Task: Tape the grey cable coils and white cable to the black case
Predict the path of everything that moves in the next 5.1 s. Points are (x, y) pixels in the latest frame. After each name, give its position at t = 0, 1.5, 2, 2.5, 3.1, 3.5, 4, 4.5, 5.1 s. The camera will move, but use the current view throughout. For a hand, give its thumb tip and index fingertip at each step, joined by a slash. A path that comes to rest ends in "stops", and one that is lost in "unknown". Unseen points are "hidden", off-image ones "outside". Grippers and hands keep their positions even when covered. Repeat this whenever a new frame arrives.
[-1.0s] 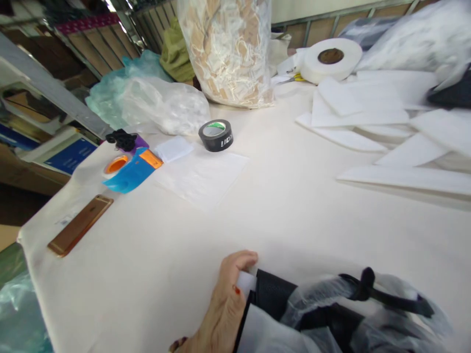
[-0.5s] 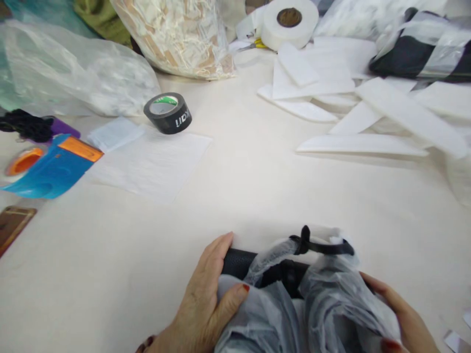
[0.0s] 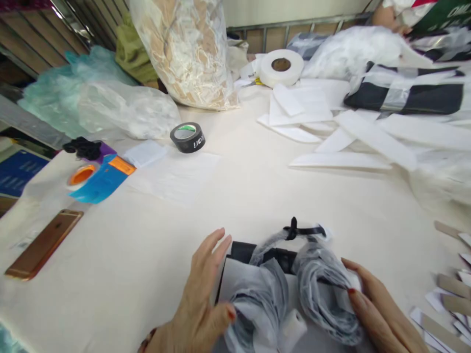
grey cable coil with white wrapped end: (256, 309) (244, 315) (242, 335) (240, 339) (224, 335) (240, 328) (244, 325) (247, 303) hidden
grey cable coil with white wrapped end: hidden (312, 282) (312, 282) (312, 282) (312, 282) (312, 282) (312, 282) (386, 328) (373, 321)
left hand: (227, 301)/(224, 242) (219, 322)/(240, 287) outside/(233, 298) outside/(262, 314) (255, 340)/(256, 321) (252, 352)/(255, 320) (236, 322)/(227, 297) (349, 330)/(347, 272) (326, 296)/(343, 283)

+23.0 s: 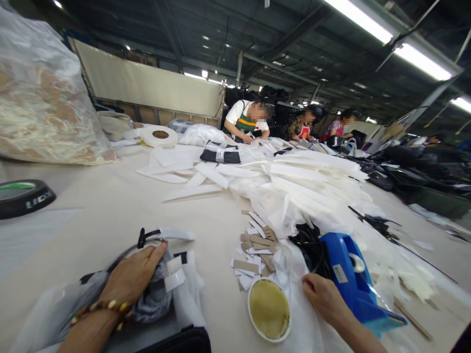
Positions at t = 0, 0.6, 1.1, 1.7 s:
grey cable coil with white wrapped end: (156, 292) (157, 291) (162, 289) (164, 285)
translucent white wrapping sheet: (300, 304) (305, 303) (306, 302) (308, 289)
right hand: (300, 283)/(297, 292) (306, 278)/(303, 286) (305, 278)/(306, 288) (307, 251)/(305, 259)

